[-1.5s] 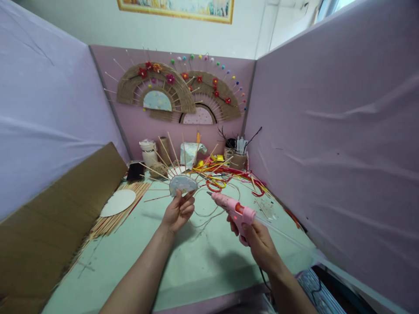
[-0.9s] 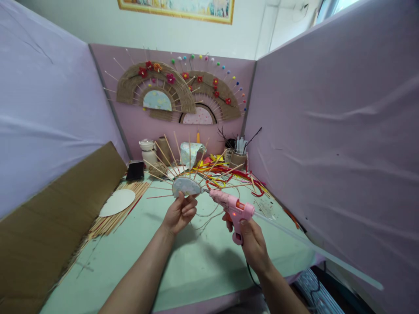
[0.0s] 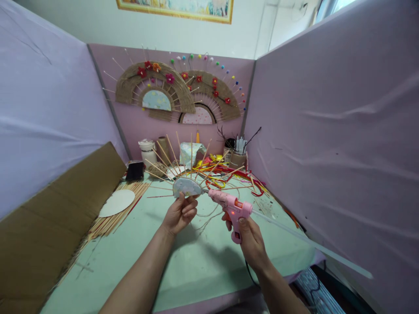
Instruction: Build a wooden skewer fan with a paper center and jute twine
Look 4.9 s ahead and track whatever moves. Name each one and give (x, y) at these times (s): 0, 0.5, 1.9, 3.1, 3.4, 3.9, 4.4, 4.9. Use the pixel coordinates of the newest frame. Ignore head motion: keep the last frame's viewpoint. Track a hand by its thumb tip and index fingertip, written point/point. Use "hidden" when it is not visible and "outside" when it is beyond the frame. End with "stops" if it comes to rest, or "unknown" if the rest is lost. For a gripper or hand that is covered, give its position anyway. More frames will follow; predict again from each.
pink hot glue gun: (234, 209) (234, 209) (232, 211) (260, 216) stops
left hand: (184, 190)/(190, 193) (185, 190)/(190, 192) (184, 189)/(191, 192) (181, 187)/(185, 185) (179, 185)/(185, 186) (179, 185)/(186, 186) (181, 186)/(188, 187) (181, 186)/(188, 189)
right hand: (240, 214)/(224, 220) (240, 215)/(225, 220) (237, 216)/(224, 223) (204, 191)/(206, 188) (207, 191)/(204, 189) (204, 193)/(200, 192) (202, 195)/(198, 196) (207, 194)/(206, 193)

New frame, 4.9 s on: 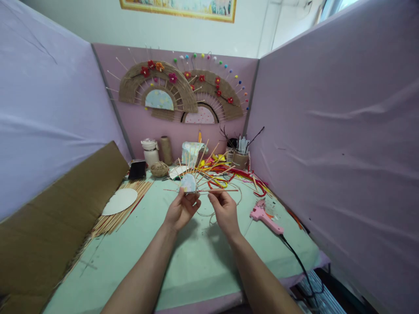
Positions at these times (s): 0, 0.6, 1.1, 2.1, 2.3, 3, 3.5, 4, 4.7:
wooden skewer fan with paper center: (191, 181) (203, 194) (206, 195) (212, 179) (206, 167) (193, 156) (202, 170) (211, 176) (214, 179)
pink hot glue gun: (263, 216) (263, 216) (263, 216) (263, 216) (263, 216) (260, 214) (262, 202) (242, 209) (243, 208)
length of jute twine: (211, 209) (211, 212) (211, 213) (212, 213) (213, 207) (204, 199) (209, 200) (211, 205) (213, 205)
left hand: (184, 186)/(190, 189) (194, 193)/(198, 192) (198, 190)/(192, 184) (200, 186)/(206, 177) (196, 170)/(204, 165) (184, 165)/(191, 156) (194, 181)/(206, 175) (203, 187)/(211, 183) (207, 189)/(215, 186)
right hand: (210, 193)/(209, 193) (215, 192)/(217, 187) (216, 193)/(218, 188) (226, 189)/(223, 187) (240, 193)/(231, 196) (262, 217)/(265, 217) (262, 211)/(249, 206) (243, 218)/(231, 211) (245, 217)/(233, 211)

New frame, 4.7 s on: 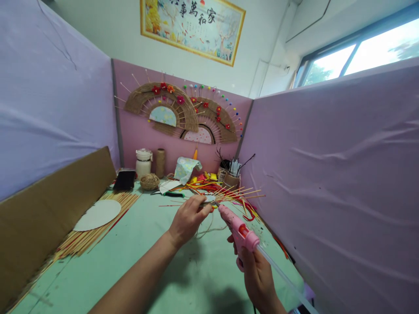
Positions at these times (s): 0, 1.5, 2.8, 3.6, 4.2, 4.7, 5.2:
wooden skewer fan with paper center: (212, 199) (212, 198) (214, 198) (199, 187) (203, 189) stops
pink hot glue gun: (240, 232) (240, 232) (244, 229) (249, 234) (255, 238) stops
length of jute twine: (209, 227) (209, 226) (212, 223) (208, 219) (203, 219) (204, 224) (205, 224)
left hand: (204, 209)/(212, 207) (202, 208)/(210, 205) (201, 208)/(212, 205) (192, 196)/(187, 186) (193, 199)/(199, 193) (194, 198)/(197, 190) (195, 198)/(196, 189)
right hand: (242, 242)/(228, 235) (243, 240)/(230, 233) (245, 237)/(232, 241) (250, 236)/(251, 238) (197, 213)/(199, 211) (211, 200)/(209, 205) (213, 191)/(212, 196)

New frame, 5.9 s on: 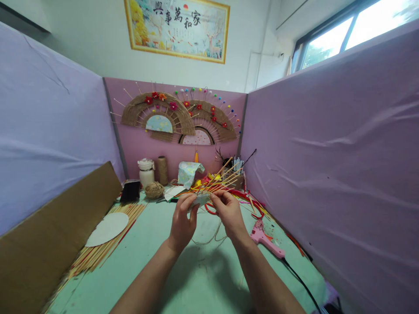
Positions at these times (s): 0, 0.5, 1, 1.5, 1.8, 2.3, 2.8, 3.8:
left hand: (197, 206)/(195, 196) (197, 206)/(196, 196) (197, 207)/(198, 197) (199, 207)/(201, 199) (198, 208)/(199, 197) (199, 209)/(195, 199) (200, 210)/(197, 198) (201, 210)/(203, 202)
right hand: (211, 193)/(212, 197) (213, 202)/(212, 197) (206, 207)/(202, 194) (208, 206)/(205, 194) (208, 208)/(207, 197) (208, 208)/(207, 197) (210, 207)/(209, 195) (214, 210)/(211, 199)

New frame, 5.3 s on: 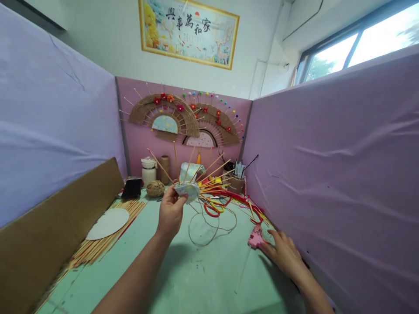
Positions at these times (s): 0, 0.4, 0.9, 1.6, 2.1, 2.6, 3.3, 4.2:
wooden skewer fan with paper center: (189, 189) (178, 182) (181, 184) (208, 204) (211, 204) stops
pink hot glue gun: (257, 240) (259, 242) (263, 225) hidden hidden hidden hidden hidden
length of jute twine: (210, 225) (209, 224) (207, 224) (215, 234) stops
left hand: (189, 194)/(184, 184) (180, 187)/(170, 181) (181, 187)/(172, 181) (208, 208)/(208, 203) stops
right hand: (263, 241)/(266, 232) (260, 249)/(261, 240) (266, 229)/(262, 224) (257, 251)/(236, 250) (259, 250)/(238, 254) (256, 252)/(235, 256) (257, 252)/(236, 259) (263, 250)/(242, 259)

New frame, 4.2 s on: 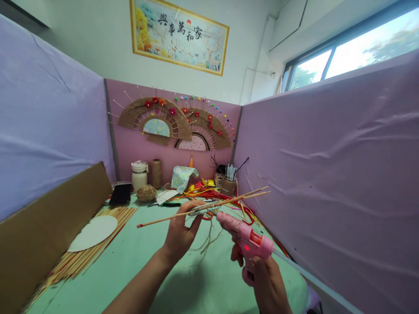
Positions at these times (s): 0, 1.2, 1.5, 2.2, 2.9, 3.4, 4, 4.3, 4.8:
wooden skewer fan with paper center: (204, 208) (201, 207) (202, 206) (202, 206) (192, 197) (193, 198) (198, 203) (198, 202) (197, 199)
pink hot glue gun: (247, 239) (252, 234) (251, 233) (252, 231) (251, 229) (249, 242) (258, 251) stops
length of jute twine: (208, 238) (209, 234) (209, 234) (209, 234) stops
left hand: (201, 213)/(201, 206) (199, 213)/(197, 203) (199, 213)/(197, 203) (198, 213)/(195, 203) (192, 203)/(183, 196) (192, 204)/(184, 196) (196, 209)/(191, 200) (197, 209)/(180, 191) (196, 206)/(177, 188)
right hand: (252, 250)/(233, 260) (258, 245)/(239, 254) (257, 243)/(240, 251) (258, 240)/(240, 250) (249, 230)/(248, 236) (241, 241)/(240, 230) (215, 199)/(215, 204) (214, 193)/(213, 199) (217, 193)/(216, 199)

